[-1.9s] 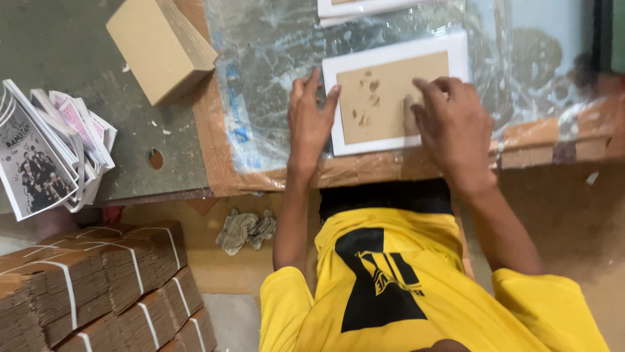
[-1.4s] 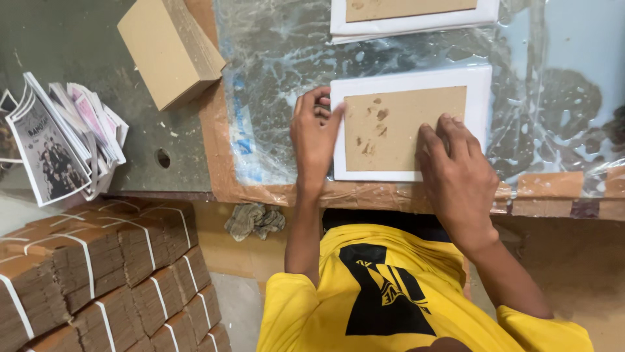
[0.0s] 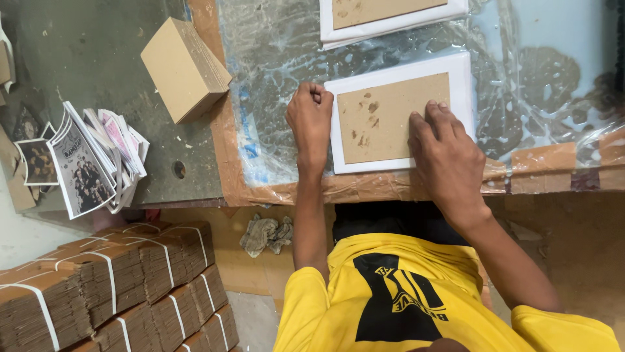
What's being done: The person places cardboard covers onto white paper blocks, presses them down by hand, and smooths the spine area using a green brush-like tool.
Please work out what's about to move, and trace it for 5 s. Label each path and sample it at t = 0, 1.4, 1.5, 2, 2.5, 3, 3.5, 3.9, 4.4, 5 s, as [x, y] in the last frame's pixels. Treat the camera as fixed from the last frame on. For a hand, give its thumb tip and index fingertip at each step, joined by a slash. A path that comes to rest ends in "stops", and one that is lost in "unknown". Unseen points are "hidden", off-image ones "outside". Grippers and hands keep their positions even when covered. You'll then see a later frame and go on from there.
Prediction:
green scrub brush: [618, 49] [618, 49] [618, 49] [618, 49] [618, 49] [618, 49] outside outside [512, 45] [503, 73]
cardboard cover on white sheet: [395, 117] [397, 113] [387, 117] [378, 91] outside outside outside stops
left hand: [324, 92]/[320, 94] [351, 141]/[337, 93] [351, 148]/[330, 96] [334, 128]/[313, 70] [330, 42]/outside outside [361, 137]/[344, 74] [366, 137]/[349, 73] [362, 133]/[345, 76] [388, 135]/[381, 108]
right hand: [416, 136]/[417, 117] [399, 139]/[401, 120] [418, 138]/[413, 110] [436, 111]/[447, 75] outside outside outside [609, 16]/outside [509, 77]/[564, 1] [519, 88]/[568, 36]

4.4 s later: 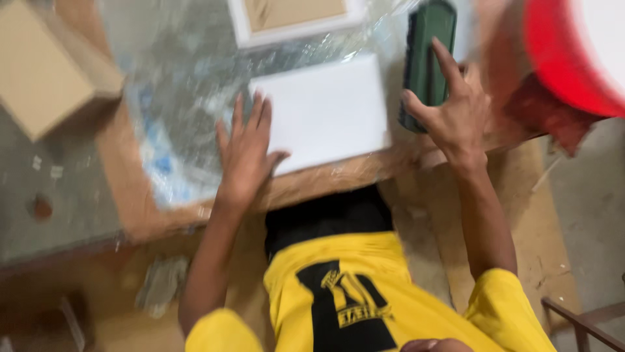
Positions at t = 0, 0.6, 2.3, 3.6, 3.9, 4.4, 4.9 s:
green scrub brush: [429, 65] [406, 93] [438, 80] stops
left hand: [287, 155]/[264, 99] [315, 154]/[304, 128] outside [272, 142]/[258, 116] [276, 124]/[244, 96] stops
right hand: [406, 97]/[434, 43] [412, 106]/[434, 69] [426, 100]/[436, 81] [354, 136]/[350, 125] [338, 150]/[338, 123] [348, 139]/[355, 111] [346, 144]/[355, 115]

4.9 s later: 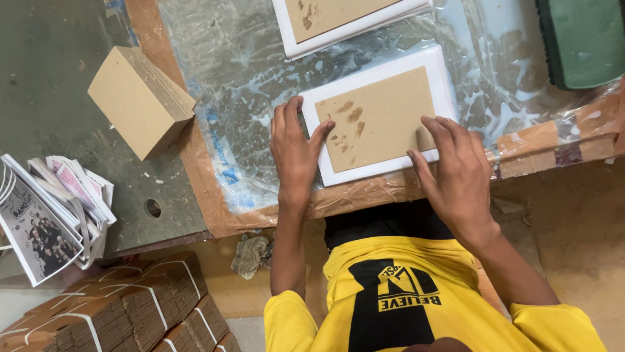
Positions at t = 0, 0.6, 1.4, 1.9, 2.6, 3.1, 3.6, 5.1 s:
cardboard cover on white sheet: [376, 119] [375, 119] [373, 121] [373, 123] [379, 121] [382, 121] [381, 115] outside
left hand: [334, 124]/[298, 98] [331, 127]/[298, 102] [330, 126]/[297, 101] [331, 128]/[298, 105] [320, 120]/[310, 105] [353, 161]/[305, 107] [343, 159]/[303, 110] [312, 5]/outside
right hand: [415, 153]/[427, 118] [416, 149]/[430, 114] [379, 162]/[370, 128] [384, 161]/[373, 132] [392, 161]/[382, 131] [413, 158]/[401, 132] [411, 184]/[401, 176] outside

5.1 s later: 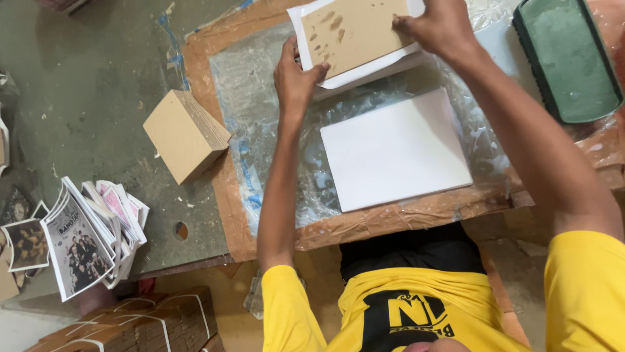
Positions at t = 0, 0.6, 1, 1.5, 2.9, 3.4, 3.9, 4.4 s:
green scrub brush: [567, 57] [567, 57] [624, 57] [620, 93] hidden hidden [518, 92] [473, 112]
cardboard cover on white sheet: [357, 32] [373, 37] stops
left hand: [326, 68]/[298, 35] [348, 161]/[330, 105] [363, 195]/[341, 136] [363, 191]/[343, 134] [368, 188]/[348, 133] [361, 185]/[344, 131] [370, 188]/[347, 132] [359, 181]/[338, 135]
right hand: [393, 27]/[406, 0] [548, 56]/outside [554, 80]/outside [580, 96]/outside unknown

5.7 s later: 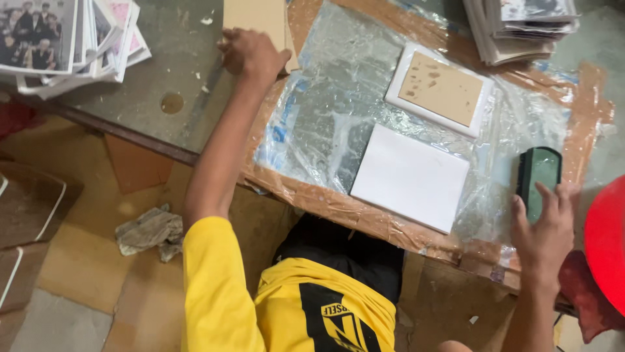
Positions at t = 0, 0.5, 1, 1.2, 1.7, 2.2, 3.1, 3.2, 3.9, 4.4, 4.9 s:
green scrub brush: [539, 184] [536, 215] stops
cardboard cover on white sheet: [254, 22] [245, 34] [418, 194] [417, 196] [416, 192] [415, 199] [415, 201] [408, 200] [399, 195] [394, 195] [392, 195]
left hand: [287, 54]/[248, 35] [277, 52]/[278, 49] [377, 221]/[402, 207] [377, 223]/[401, 209] [375, 223]/[399, 208] [369, 230]/[398, 215] [367, 225]/[392, 211] [372, 208]/[386, 189] [368, 174]/[358, 141] [366, 176]/[353, 145] [354, 157]/[348, 151]
right hand: [518, 201]/[540, 187] [472, 222]/[487, 199] [446, 233]/[456, 213] [446, 233]/[455, 212] [446, 233]/[452, 212] [447, 239]/[452, 217] [443, 235]/[448, 217] [441, 233]/[445, 218] [402, 219]/[413, 198] stops

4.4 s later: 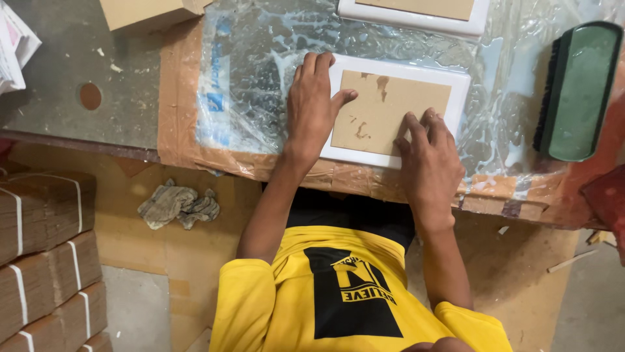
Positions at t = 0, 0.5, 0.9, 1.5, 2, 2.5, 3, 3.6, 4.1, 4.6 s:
cardboard cover on white sheet: [391, 114] [388, 115] [386, 112] [379, 117] outside outside outside outside outside outside
left hand: [355, 96]/[332, 60] [336, 76]/[326, 69] [351, 120]/[337, 63] [339, 133]/[325, 61] outside outside [427, 7]/outside [409, 17]/outside [409, 23]/outside [407, 10]/outside
right hand: [401, 143]/[411, 116] [400, 144]/[410, 118] [399, 143]/[410, 117] [489, 205]/[505, 184] [490, 216]/[509, 198] [505, 228]/[524, 208] [593, 77]/[592, 50] [548, 50]/[537, 35] [527, 51]/outside [516, 29]/outside

